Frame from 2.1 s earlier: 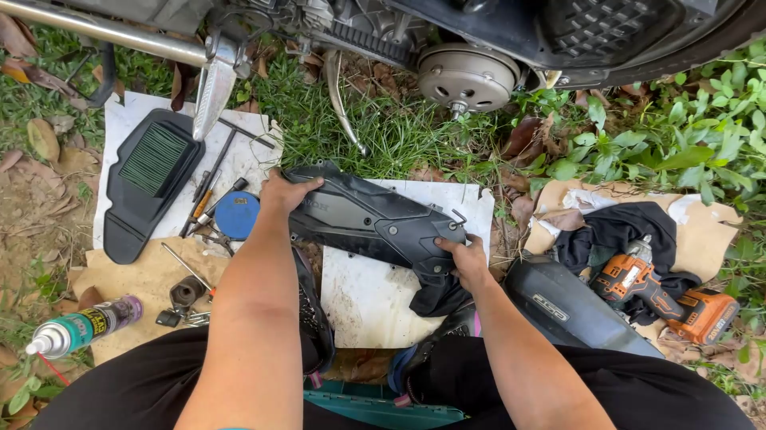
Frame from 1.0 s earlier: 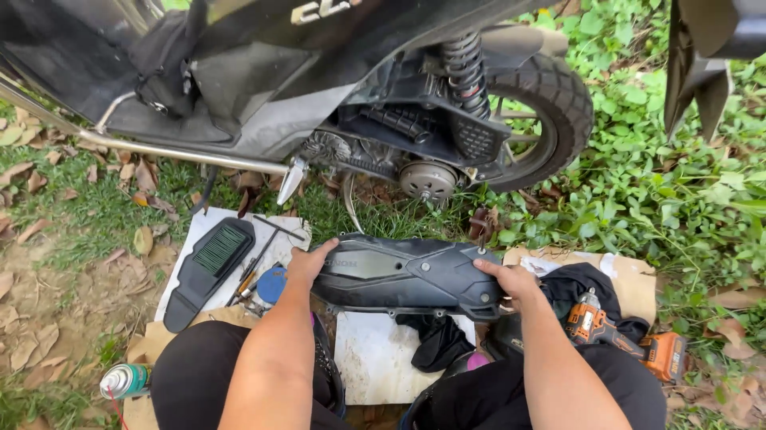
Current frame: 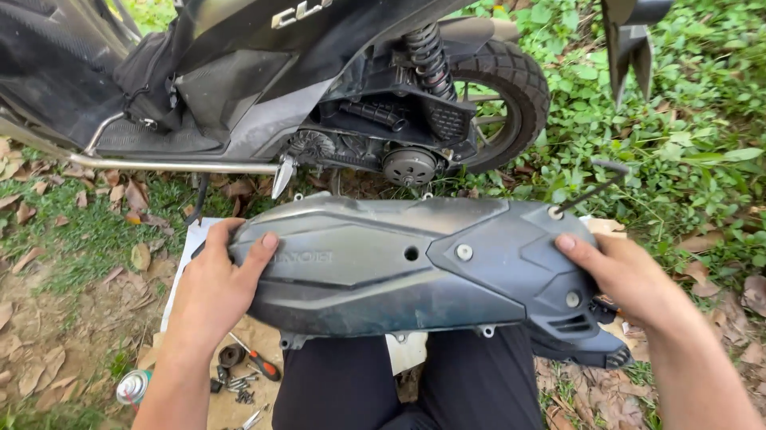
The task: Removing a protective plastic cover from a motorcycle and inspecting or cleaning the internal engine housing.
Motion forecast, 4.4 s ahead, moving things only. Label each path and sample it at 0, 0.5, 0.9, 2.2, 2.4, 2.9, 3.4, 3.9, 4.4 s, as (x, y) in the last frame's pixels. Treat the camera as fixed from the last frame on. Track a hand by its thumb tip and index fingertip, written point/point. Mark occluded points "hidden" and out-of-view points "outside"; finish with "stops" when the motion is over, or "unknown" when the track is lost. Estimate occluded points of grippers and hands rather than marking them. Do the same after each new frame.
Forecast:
dark grey Honda transmission cover: (413, 269) (365, 285) (365, 277) (377, 282) stops
L-shaped hex key: (592, 189) (592, 189) (592, 189) (527, 219) (516, 222) (509, 207) (513, 220) (512, 212) (514, 224)
left hand: (267, 240)/(236, 226) (246, 278)/(205, 262) (300, 252)/(256, 204) (485, 230)/(508, 206) (476, 225)/(506, 203) (485, 237)/(504, 206) (487, 233)/(508, 198) stops
right hand: (569, 242)/(569, 258) (489, 263)/(499, 274) (501, 259)/(507, 214) (498, 225)/(495, 222) (494, 226)/(498, 224) (491, 225)/(495, 222) (493, 225)/(498, 220) (489, 226)/(496, 220) (489, 235)/(495, 223)

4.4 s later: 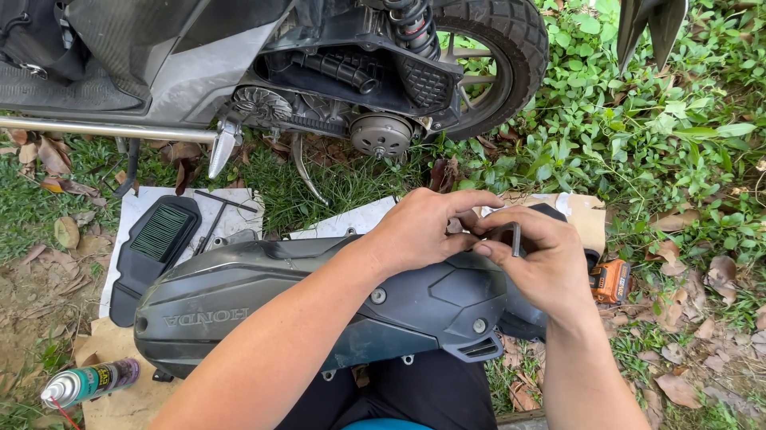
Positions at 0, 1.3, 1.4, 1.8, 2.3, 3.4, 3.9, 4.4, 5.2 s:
L-shaped hex key: (505, 231) (503, 215) (510, 218) (492, 225) (504, 227) (493, 220) (505, 211) (492, 217) (495, 207)
right hand: (475, 247)/(482, 233) (478, 237)/(480, 232) (484, 237)/(488, 233) (479, 236)/(481, 234) (484, 233)/(486, 233) (477, 226)/(488, 227) (478, 226)/(485, 223) (475, 224)/(489, 223) (485, 221)/(482, 221)

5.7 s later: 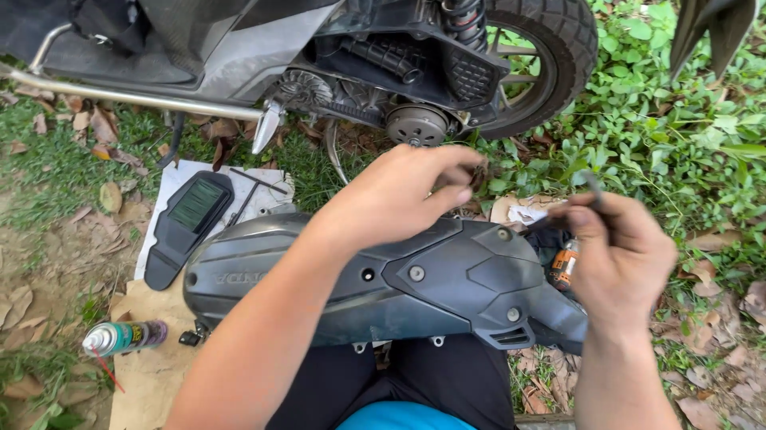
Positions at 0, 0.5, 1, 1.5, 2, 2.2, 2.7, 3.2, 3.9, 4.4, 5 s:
dark grey Honda transmission cover: (365, 281) (352, 285) (350, 285) (351, 283) (344, 288) (344, 287) (345, 286) (349, 284) (357, 285) stops
L-shaped hex key: (572, 201) (435, 251) (424, 258) (431, 252) (406, 260) (421, 262) (442, 256) (428, 239) (428, 253) (439, 248) (447, 246)
left hand: (459, 195)/(476, 162) (386, 298)/(392, 263) (384, 291)/(391, 264) (384, 290)/(390, 261) (408, 279)/(392, 245) (415, 271)/(405, 238) (414, 277)/(414, 225) (406, 270)/(417, 226) (415, 270)/(423, 230) (418, 271)/(424, 221) (417, 274)/(425, 227)
right hand: (574, 210)/(578, 199) (450, 246)/(444, 245) (422, 262)/(420, 266) (414, 264)/(419, 262) (404, 272)/(410, 270) (397, 272)/(417, 263) (409, 263)/(414, 263) (415, 264)/(413, 265) (416, 259)/(416, 258) (414, 262)/(420, 257) (413, 265)/(421, 262)

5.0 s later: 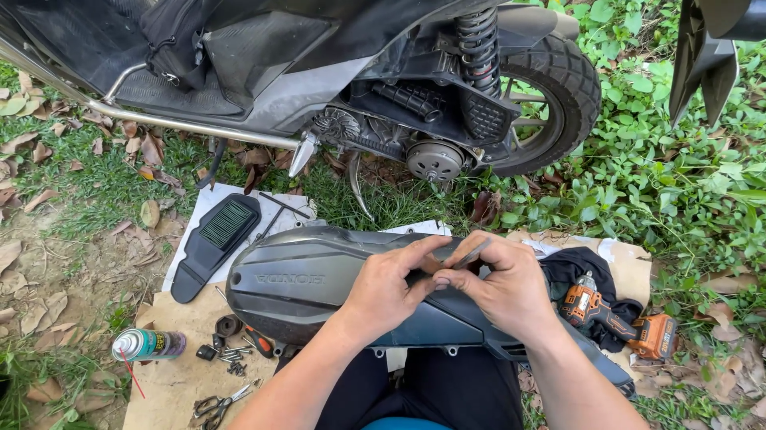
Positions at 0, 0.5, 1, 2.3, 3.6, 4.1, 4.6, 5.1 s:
dark grey Honda transmission cover: (388, 291) (386, 294) (384, 293) (373, 293) stops
L-shaped hex key: (467, 257) (445, 257) (445, 249) (449, 278) (431, 279) (432, 280) (433, 280) (438, 281)
left hand: (438, 285)/(447, 240) (442, 281)/(445, 240) (414, 275)/(436, 225) (412, 293)/(396, 228) stops
right hand: (437, 273)/(444, 270) (433, 273)/(440, 275) (435, 268)/(440, 272) (479, 289)/(447, 273) (474, 277)/(435, 271) (471, 283)/(437, 274) (472, 285)/(438, 273) (461, 293)/(433, 272)

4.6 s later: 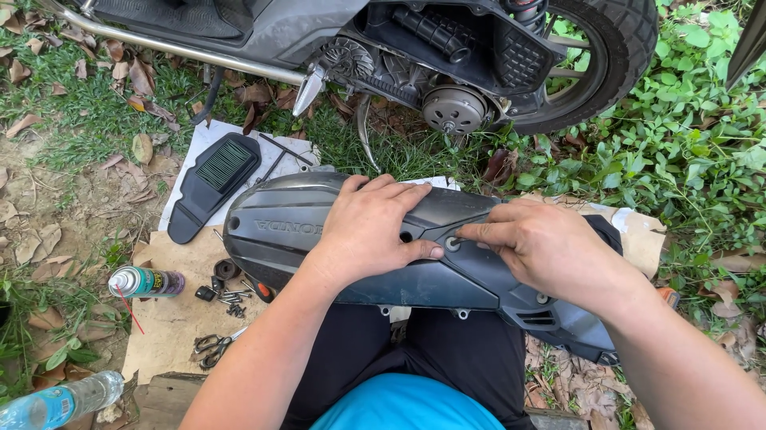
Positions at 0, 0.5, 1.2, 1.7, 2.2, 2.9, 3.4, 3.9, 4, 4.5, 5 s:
L-shaped hex key: (461, 240) (468, 242) (499, 246) (498, 250) (498, 254) (513, 221) (583, 303) (569, 299) (567, 299) (566, 300) (574, 297)
left hand: (439, 257)/(423, 183) (440, 255)/(423, 182) (438, 303)/(437, 186) (440, 303)/(441, 186) (441, 305)/(444, 186) (450, 244)/(458, 197) (507, 310)/(524, 210) (517, 308)/(532, 210) stops
right hand: (503, 250)/(467, 233) (491, 256)/(463, 232) (499, 307)/(535, 240) (495, 309)/(537, 247) (500, 309)/(534, 258) (544, 239)/(525, 215) (604, 319)/(589, 303) (592, 315)/(576, 298) (602, 323)/(577, 298) (603, 323)/(576, 295) (583, 308)/(579, 288)

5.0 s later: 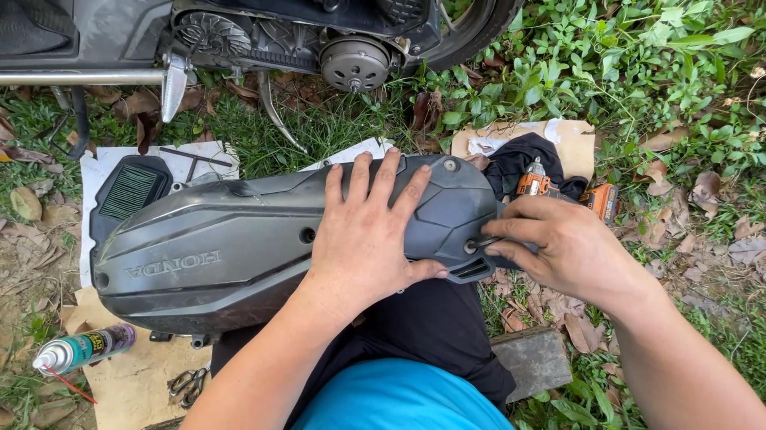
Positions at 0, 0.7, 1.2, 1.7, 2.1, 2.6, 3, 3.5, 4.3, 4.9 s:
L-shaped hex key: (487, 242) (494, 267) (449, 304) (414, 252) (431, 231) (455, 200) (526, 201) (504, 242) (485, 276) (506, 282)
left hand: (438, 273)/(419, 167) (434, 279)/(421, 168) (432, 284)/(422, 170) (385, 283)/(422, 202) (388, 227)/(401, 199) (435, 171)/(425, 142) (514, 215)/(530, 163) (447, 283)/(467, 184) (455, 289)/(463, 180) (458, 287)/(453, 176)
right hand: (498, 251)/(490, 232) (508, 347)/(519, 276) (436, 341)/(436, 312) (445, 252)/(452, 244) (477, 248)/(477, 239) (488, 250)/(484, 246) (534, 237)/(553, 214) (533, 240)/(539, 229) (490, 306)/(496, 286) (499, 314)/(509, 267)

